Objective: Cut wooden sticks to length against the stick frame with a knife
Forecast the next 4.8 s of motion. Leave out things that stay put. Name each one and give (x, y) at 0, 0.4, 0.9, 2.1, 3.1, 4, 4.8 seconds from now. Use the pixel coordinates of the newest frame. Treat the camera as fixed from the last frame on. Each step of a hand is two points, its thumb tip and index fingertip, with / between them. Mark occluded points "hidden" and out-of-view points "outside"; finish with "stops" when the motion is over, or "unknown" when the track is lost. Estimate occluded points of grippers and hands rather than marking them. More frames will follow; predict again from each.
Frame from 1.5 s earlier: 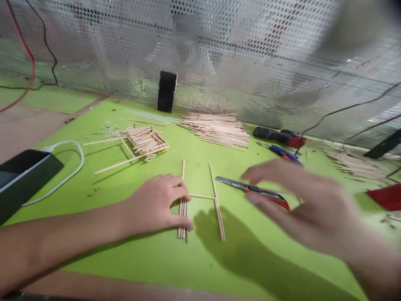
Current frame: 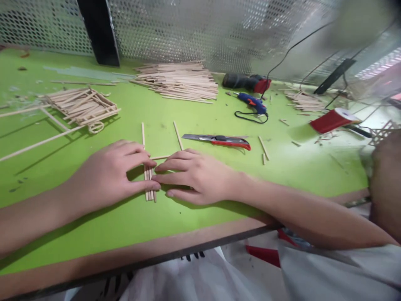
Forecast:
red and black utility knife: (217, 140) (217, 140) (215, 137) (176, 193) (177, 200) stops
right hand: (166, 190)/(155, 183) (173, 179)/(163, 170) (205, 132)/(208, 132) (180, 186)/(175, 190) (180, 193)/(179, 195) (179, 192)/(178, 195) (180, 188)/(176, 195)

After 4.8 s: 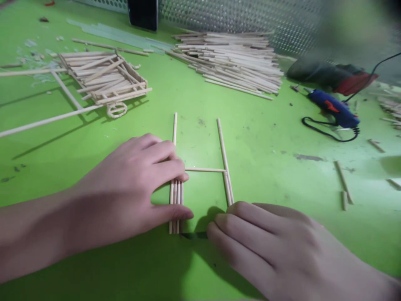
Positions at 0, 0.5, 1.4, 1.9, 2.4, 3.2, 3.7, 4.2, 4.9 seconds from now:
red and black utility knife: (203, 236) (197, 227) (196, 221) stops
H-shaped wooden stick frame: (202, 170) (202, 170) (202, 170) (202, 170) (197, 152) stops
short wooden stick: (182, 201) (181, 201) (179, 211) (181, 207) (182, 202) (182, 203) (182, 203) (182, 205) (182, 207)
left hand: (193, 210)/(182, 181) (193, 214)/(179, 181) (178, 226)/(183, 222) (173, 214)/(192, 196) (181, 233)/(194, 161) (181, 228)/(194, 168) (125, 94)/(116, 35) (160, 194)/(183, 192) (184, 225)/(180, 223)
right hand: (230, 250)/(209, 238) (218, 241)/(207, 235) (217, 238)/(213, 238) (217, 234)/(215, 239) (217, 236)/(215, 240) (218, 234)/(216, 242) (219, 235)/(219, 245) (215, 234)/(214, 240) (217, 239)/(212, 238)

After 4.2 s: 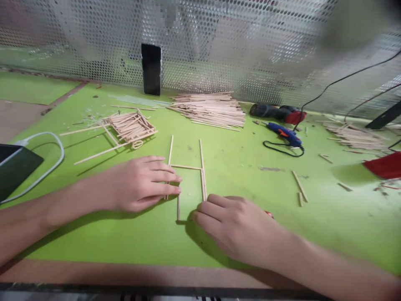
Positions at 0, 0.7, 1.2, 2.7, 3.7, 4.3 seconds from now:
red and black utility knife: (189, 222) (191, 221) (188, 217) (236, 217) (215, 239) (209, 221)
short wooden stick: (179, 201) (179, 203) (179, 202) (180, 200) (189, 228) (192, 200)
left hand: (165, 192)/(179, 192) (180, 210)/(178, 214) (181, 209)/(175, 212) (169, 173)/(175, 176) (171, 188)/(175, 182) (171, 186)/(175, 181)
right hand: (201, 219)/(202, 226) (201, 219)/(200, 225) (195, 219)/(196, 227) (231, 162)/(225, 164) (204, 274)/(202, 236) (205, 227)/(211, 226)

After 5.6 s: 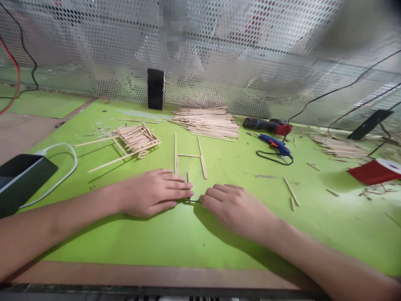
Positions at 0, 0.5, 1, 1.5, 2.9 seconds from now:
red and black utility knife: (198, 201) (197, 200) (198, 198) (194, 197) (210, 196)
right hand: (208, 202)/(208, 207) (205, 200)/(206, 204) (204, 199)/(204, 205) (202, 200)/(198, 204) (195, 198)/(194, 204)

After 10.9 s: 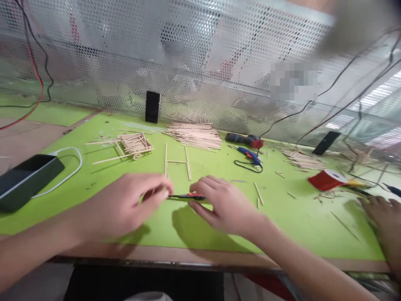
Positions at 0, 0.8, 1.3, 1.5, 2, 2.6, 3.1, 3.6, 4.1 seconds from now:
red and black utility knife: (195, 196) (182, 192) (179, 192) (180, 192) (181, 191) (179, 191) (190, 186) stops
left hand: (170, 183)/(171, 192) (168, 178)/(177, 181) (162, 184)/(177, 187) (164, 184)/(178, 187) (158, 187)/(178, 190) (162, 185)/(177, 190) (163, 184)/(177, 190) stops
right hand: (191, 205)/(192, 202) (189, 191)/(189, 195) (188, 193)/(185, 195) (189, 192)/(186, 195) (187, 191)/(184, 194) (182, 189)/(181, 193) (183, 187)/(180, 193) (182, 188)/(179, 193) (179, 188)/(176, 192)

